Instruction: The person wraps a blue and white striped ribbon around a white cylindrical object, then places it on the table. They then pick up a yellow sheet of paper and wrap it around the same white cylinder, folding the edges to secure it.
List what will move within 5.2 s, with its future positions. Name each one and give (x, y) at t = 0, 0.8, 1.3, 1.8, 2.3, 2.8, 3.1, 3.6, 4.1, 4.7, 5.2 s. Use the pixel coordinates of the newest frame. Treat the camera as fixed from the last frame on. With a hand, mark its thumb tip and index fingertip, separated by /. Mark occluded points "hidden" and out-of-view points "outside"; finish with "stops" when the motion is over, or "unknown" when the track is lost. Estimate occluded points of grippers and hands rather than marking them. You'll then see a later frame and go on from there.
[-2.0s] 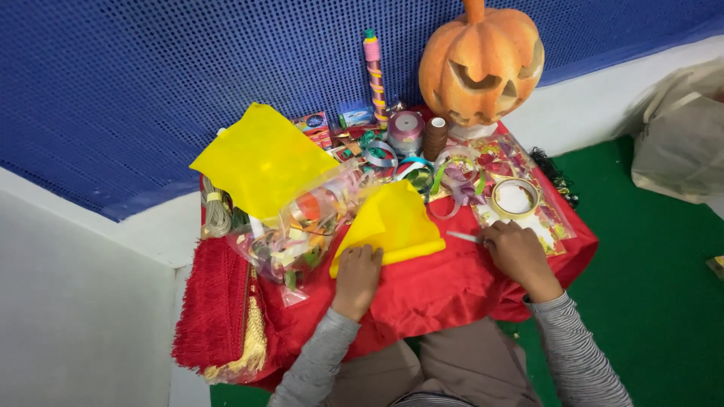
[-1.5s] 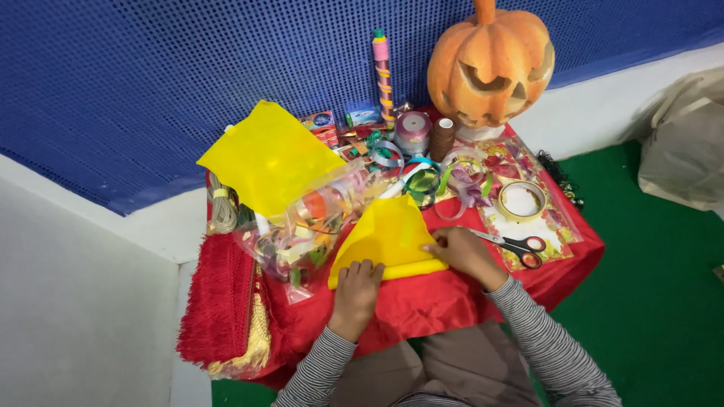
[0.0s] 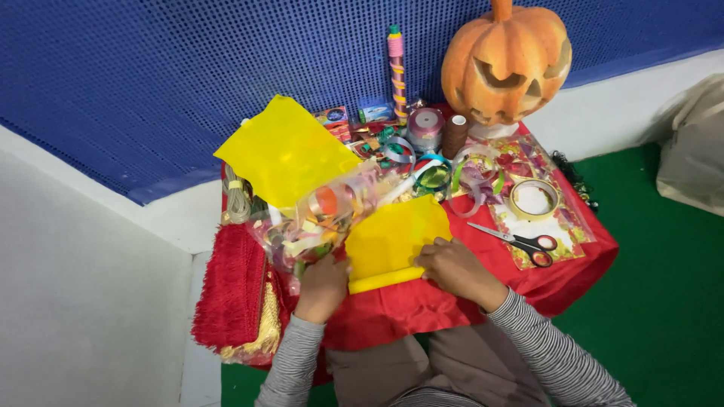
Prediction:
yellow sheet rolled around a cylinder: (396, 245) (417, 252) (417, 252) (425, 248) (418, 241) (418, 239) (414, 242) (406, 238) (407, 236) (413, 233) (414, 227)
left hand: (351, 270)/(349, 266) (446, 336)/(429, 289) (451, 321)/(425, 280) (449, 320)/(417, 271) (451, 312)/(414, 258) (418, 281)/(402, 255) (375, 260)/(373, 249) (381, 254)/(368, 243) (441, 282)/(419, 247) (465, 297)/(417, 237) (454, 270)/(405, 216)
right hand: (421, 278)/(417, 270) (448, 275)/(441, 271) (452, 271)/(448, 269) (485, 239)/(471, 227) (447, 267)/(437, 255) (441, 271)/(442, 265) (442, 268)/(441, 261) (437, 250)/(434, 251) (434, 246)/(428, 245) (440, 233)/(436, 222) (433, 242)/(430, 232)

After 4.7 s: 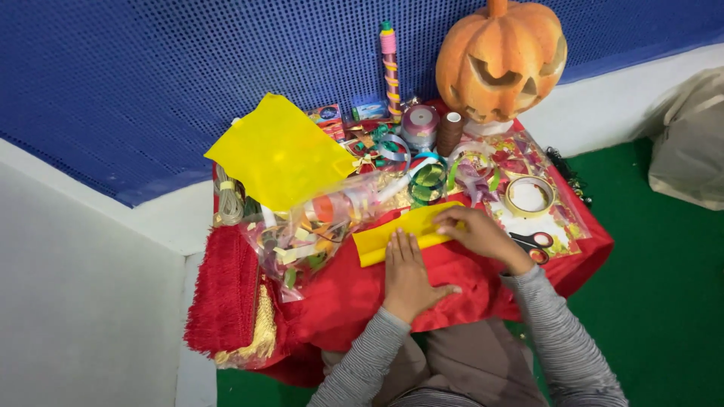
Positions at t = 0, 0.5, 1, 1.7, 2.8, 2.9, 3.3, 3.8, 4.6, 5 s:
yellow sheet rolled around a cylinder: (408, 233) (410, 227) (411, 224) (412, 272) stops
left hand: (462, 296)/(412, 237) (450, 269)/(400, 216) (447, 266)/(401, 213) (400, 264)/(393, 242) (410, 281)/(404, 271) (411, 284)/(402, 273) (410, 290)/(402, 278) (407, 286)/(405, 279) stops
right hand: (436, 232)/(431, 221) (429, 242)/(426, 231) (424, 236)/(424, 225) (431, 284)/(430, 270) (429, 281)/(433, 277) (430, 279)/(434, 277) (427, 278)/(425, 271) (410, 265)/(406, 254) (411, 273)/(413, 273) (410, 278)/(413, 276)

